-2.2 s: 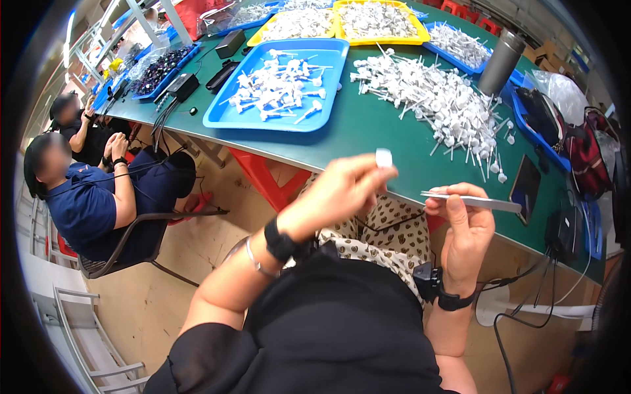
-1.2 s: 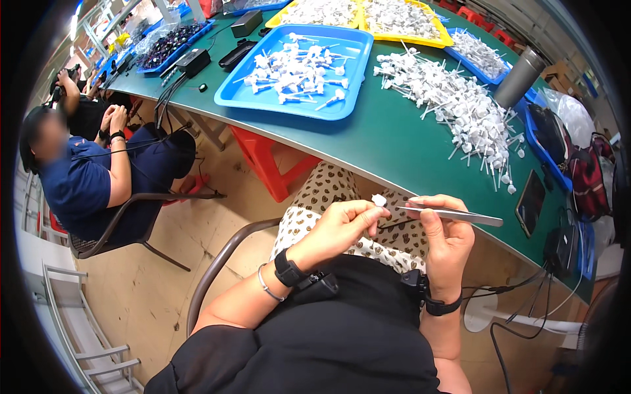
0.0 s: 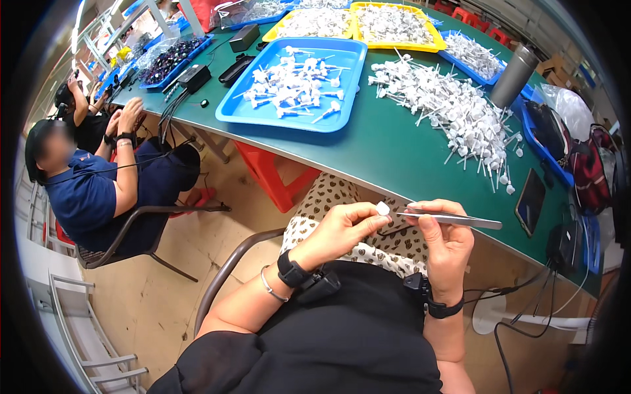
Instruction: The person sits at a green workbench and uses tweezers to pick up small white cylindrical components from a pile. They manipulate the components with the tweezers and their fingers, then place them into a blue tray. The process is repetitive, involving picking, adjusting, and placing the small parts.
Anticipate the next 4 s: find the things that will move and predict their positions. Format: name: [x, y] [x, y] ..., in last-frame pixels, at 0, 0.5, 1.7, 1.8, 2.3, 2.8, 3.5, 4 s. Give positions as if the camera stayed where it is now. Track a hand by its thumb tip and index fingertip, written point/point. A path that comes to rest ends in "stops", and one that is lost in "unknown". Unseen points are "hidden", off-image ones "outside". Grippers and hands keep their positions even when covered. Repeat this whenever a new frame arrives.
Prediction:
metal tweezers: [449, 219] [436, 226] [435, 227] [436, 225] [434, 226] [433, 220] stops
small white stemmed component: [383, 209] [380, 221] [380, 227] stops
left hand: [383, 219]/[387, 221] [380, 230]/[388, 222] [380, 236]/[389, 229] stops
right hand: [421, 216]/[424, 204] [402, 225]/[403, 214] [404, 228]/[400, 220] [405, 226]/[401, 220] [403, 225]/[399, 218] [406, 220]/[399, 217] stops

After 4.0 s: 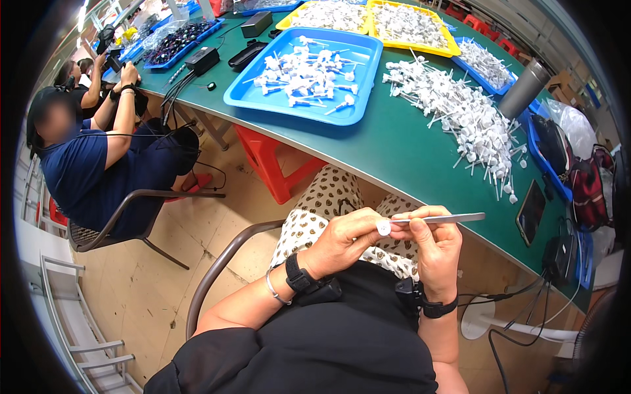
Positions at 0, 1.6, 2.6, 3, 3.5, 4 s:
metal tweezers: [438, 220] [435, 233] [440, 224] [435, 224] stops
right hand: [415, 219]/[410, 214] [400, 230]/[402, 219] [415, 222]/[415, 214] [404, 221]/[400, 214] [402, 227]/[403, 219] [398, 227]/[398, 219]

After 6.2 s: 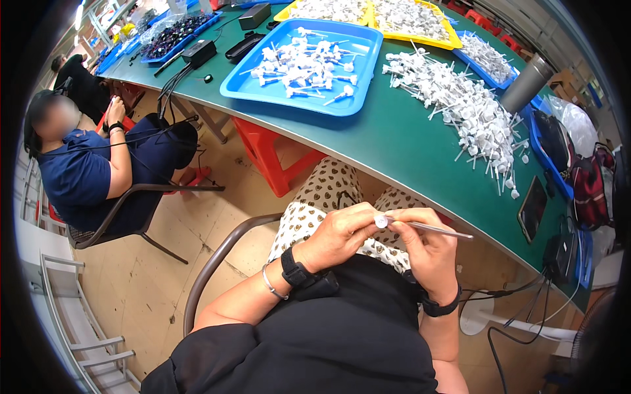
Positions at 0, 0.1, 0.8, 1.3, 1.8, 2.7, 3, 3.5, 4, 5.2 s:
metal tweezers: [430, 229] [438, 221] [435, 219] [437, 223] [436, 227] [437, 216] [437, 225] stops

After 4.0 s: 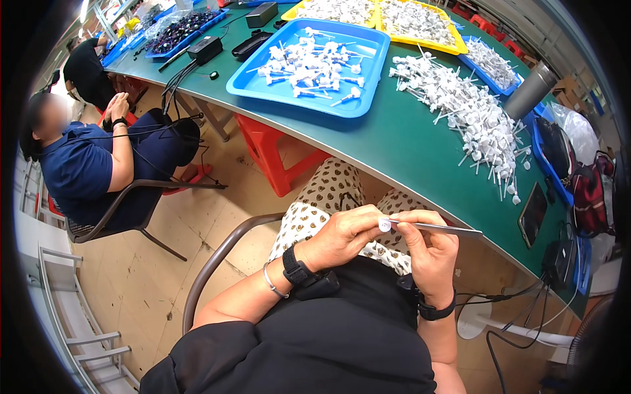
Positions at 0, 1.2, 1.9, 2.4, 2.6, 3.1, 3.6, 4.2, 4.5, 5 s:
small white stemmed component: [385, 224] [383, 225] [383, 225] [384, 229] [380, 221] [379, 220] [379, 219] [380, 218] [375, 214] [376, 206]
left hand: [383, 230]/[392, 222] [382, 232]/[391, 223] [382, 234]/[389, 226] [382, 236]/[388, 229] [379, 229]/[389, 220] [378, 227]/[387, 217] [376, 227]/[387, 215] [379, 225]/[391, 214] [376, 222]/[389, 212] [378, 219]/[386, 197]
right hand: [400, 224]/[400, 218] [402, 223]/[400, 217] [400, 223]/[399, 218] [396, 229]/[396, 223] [401, 225]/[402, 217] [398, 225]/[400, 217] [393, 225]/[397, 216] [405, 225]/[410, 215] [409, 224]/[413, 212] [415, 222]/[419, 210]

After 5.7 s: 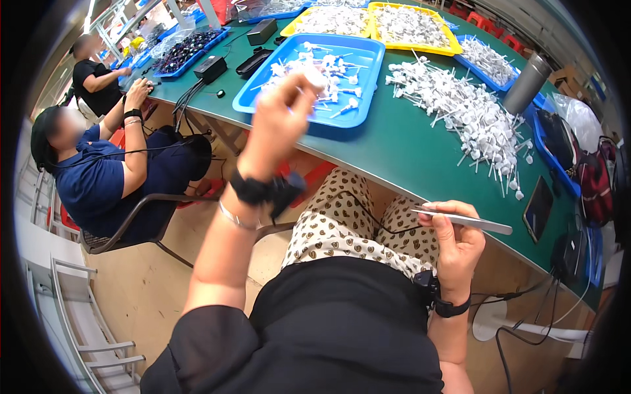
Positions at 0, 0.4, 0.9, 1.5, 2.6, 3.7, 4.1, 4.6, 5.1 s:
metal tweezers: [463, 220] [481, 219] [487, 210] [484, 210] [448, 219] [435, 230] [491, 207] [476, 161] [462, 170]
small white stemmed component: hidden hidden hidden [436, 126] [390, 208] [397, 213] [384, 158] [417, 132] [449, 169]
left hand: [316, 96]/[320, 84] [407, 105]/[406, 98] [425, 109]/[419, 104] [435, 132]/[436, 137] [383, 220]/[392, 212] [392, 223]/[399, 219] [384, 170]/[393, 170] [414, 150]/[422, 148] [427, 189]/[435, 148]
right hand: [435, 215]/[438, 204] [455, 210]/[455, 201] [470, 203]/[466, 195] [467, 204]/[463, 196] [425, 218]/[425, 205] [406, 231]/[409, 219] [471, 201]/[465, 192] [459, 162]/[445, 163] [442, 172]/[435, 171]

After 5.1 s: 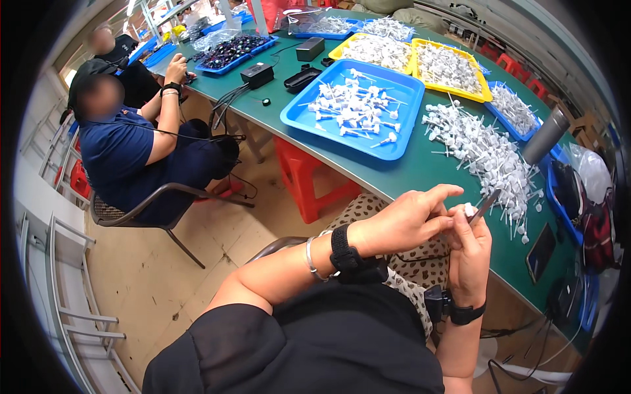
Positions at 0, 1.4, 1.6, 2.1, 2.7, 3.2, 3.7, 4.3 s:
metal tweezers: [480, 212] [488, 237] [489, 236] [489, 238] [490, 237] [489, 237] stops
small white stemmed component: [469, 210] [483, 231] [485, 230] [487, 230] [487, 229] [486, 229] stops
left hand: [448, 224]/[461, 189] [419, 88]/[399, 73] [422, 88]/[399, 73] [421, 85]/[398, 67] [419, 79]/[404, 64] [425, 83]/[416, 73] [431, 86]/[417, 73] [438, 74]/[420, 59]
right hand: [463, 211]/[457, 210] [482, 231]/[469, 235] [484, 231]/[470, 235] [487, 230]/[474, 234] [487, 229]/[475, 234] [485, 230]/[474, 232] [484, 230]/[472, 233] [478, 228]/[468, 234]

